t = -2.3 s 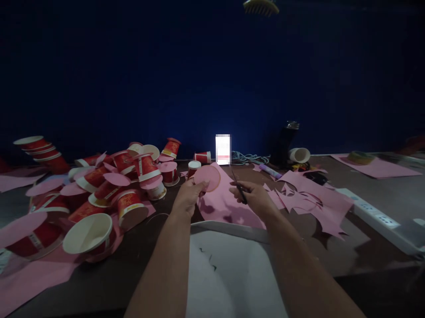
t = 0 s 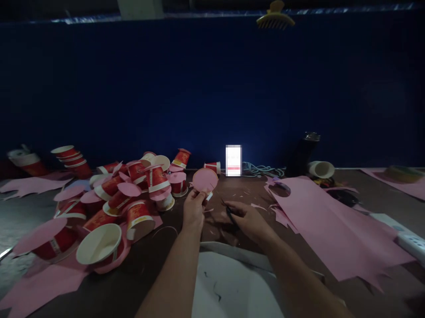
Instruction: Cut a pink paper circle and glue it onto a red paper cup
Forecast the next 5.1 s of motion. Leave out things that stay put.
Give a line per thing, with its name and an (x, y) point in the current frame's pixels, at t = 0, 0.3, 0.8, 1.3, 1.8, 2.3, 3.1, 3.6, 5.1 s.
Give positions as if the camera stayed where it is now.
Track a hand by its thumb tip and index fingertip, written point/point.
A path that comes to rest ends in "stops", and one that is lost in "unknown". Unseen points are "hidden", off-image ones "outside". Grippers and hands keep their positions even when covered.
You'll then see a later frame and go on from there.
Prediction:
pink paper circle: (205, 180) (210, 183) (208, 185) (206, 187) (205, 189) (204, 187) (228, 192) (225, 190) (232, 201)
black-handled scissors: (229, 212) (227, 212) (223, 213) (220, 211) (221, 213) (244, 210) (242, 220) stops
left hand: (209, 189)/(203, 190) (212, 190)/(209, 191) (213, 189)/(210, 193) (213, 190)/(210, 192) (214, 191)/(210, 193) (211, 191)/(207, 192) (223, 197)/(219, 195) (224, 198)/(222, 197) (220, 202)/(219, 200)
right hand: (224, 214)/(219, 204) (222, 214)/(218, 203) (221, 215)/(216, 203) (221, 216)/(216, 204) (222, 217)/(217, 207) (246, 216)/(248, 211) (242, 213)/(244, 211) (275, 182)/(279, 181) (259, 174)/(255, 176)

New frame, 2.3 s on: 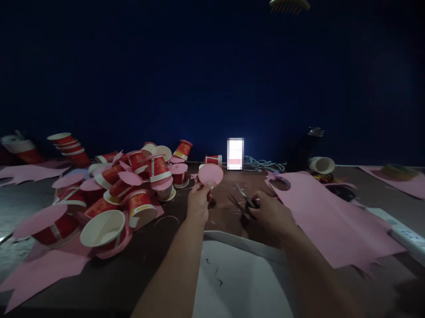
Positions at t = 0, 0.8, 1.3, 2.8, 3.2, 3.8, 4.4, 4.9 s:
pink paper circle: (211, 175) (234, 181) (231, 179) (235, 192) stops
black-handled scissors: (248, 201) (246, 209) stops
purple glue stick: hidden hidden hidden (252, 174) (247, 192) (243, 178) (254, 184) (266, 178)
purple glue stick cap: hidden hidden hidden (245, 178) (256, 203) (233, 179) (246, 191) (254, 203)
left hand: (214, 182)/(209, 183) (226, 188)/(221, 187) (227, 189)/(224, 189) (221, 194)/(219, 192) (226, 181)/(225, 177) (231, 179)/(227, 178) (243, 193)/(239, 198) (253, 208)/(252, 193)
right hand: (248, 207)/(250, 203) (244, 204)/(245, 203) (276, 176)/(279, 175) (262, 167)/(257, 169) (249, 178)/(241, 182) (254, 176)/(247, 180) (262, 173)/(260, 185) (265, 171)/(260, 177)

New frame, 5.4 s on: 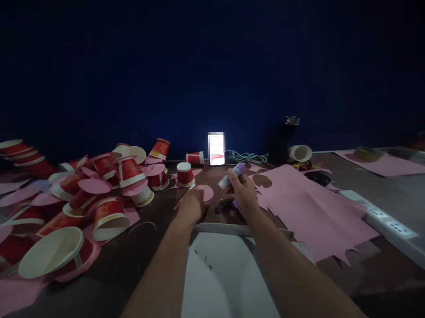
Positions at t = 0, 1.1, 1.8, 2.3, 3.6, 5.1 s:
purple glue stick: (232, 175) (223, 184) (217, 182) (215, 186) (207, 188) (250, 170)
left hand: (206, 202)/(204, 198) (203, 202)/(206, 199) (206, 197)/(205, 198) (202, 193)/(202, 197) (202, 191)/(201, 195) unknown
right hand: (229, 171)/(227, 177) (219, 177)/(217, 185) (215, 175)/(212, 182) (207, 188)/(209, 190) (205, 192)/(206, 191) (252, 163)/(248, 170)

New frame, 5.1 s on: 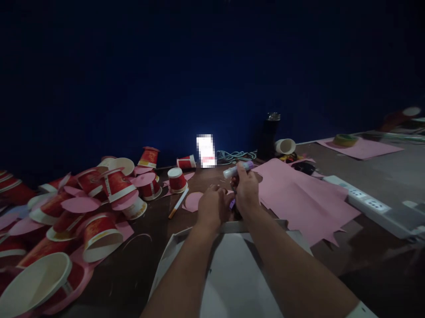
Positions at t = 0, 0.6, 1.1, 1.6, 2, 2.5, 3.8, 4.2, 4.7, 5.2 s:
pink paper circle: (193, 201) (193, 201) (193, 201) (196, 197) (199, 194) (202, 180) (196, 186) stops
purple glue stick: (238, 169) (227, 178) (222, 185) (220, 187) (218, 188) hidden hidden hidden hidden hidden
right hand: (239, 162)/(237, 169) (223, 177)/(226, 174) (219, 186)/(223, 181) (221, 189)/(220, 184) (219, 188)/(220, 182) (210, 184)/(210, 186) (203, 192)/(208, 196) stops

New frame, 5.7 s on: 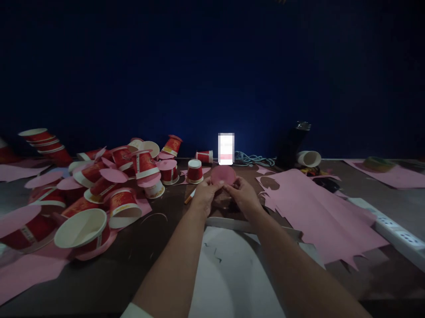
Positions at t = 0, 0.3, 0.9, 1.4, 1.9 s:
pink paper circle: (224, 176) (225, 176) (229, 178) (226, 178) (222, 192)
left hand: (227, 181)/(223, 178) (227, 181)/(221, 177) (230, 185)/(224, 179) (225, 186)/(221, 179) (213, 185)/(205, 176)
right hand: (223, 185)/(227, 181) (226, 181)/(226, 181) (229, 179)/(227, 182) (237, 176)/(234, 174) (233, 189)/(238, 182)

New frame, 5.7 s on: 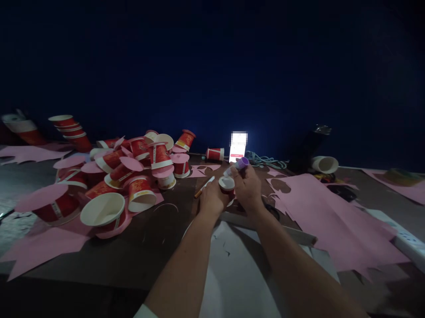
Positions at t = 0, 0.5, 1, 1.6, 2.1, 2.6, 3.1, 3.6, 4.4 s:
purple glue stick: (237, 167) (232, 172) (228, 171) (241, 169) (231, 172) (233, 172) (232, 170) (240, 169) (227, 172)
right hand: (235, 167)/(234, 163) (229, 173)/(229, 171) (226, 175)/(225, 167) (237, 169)/(241, 163) (230, 171)/(231, 170) (230, 175)/(230, 169) (230, 173)/(228, 167) (233, 172)/(235, 169) (224, 174)/(225, 167)

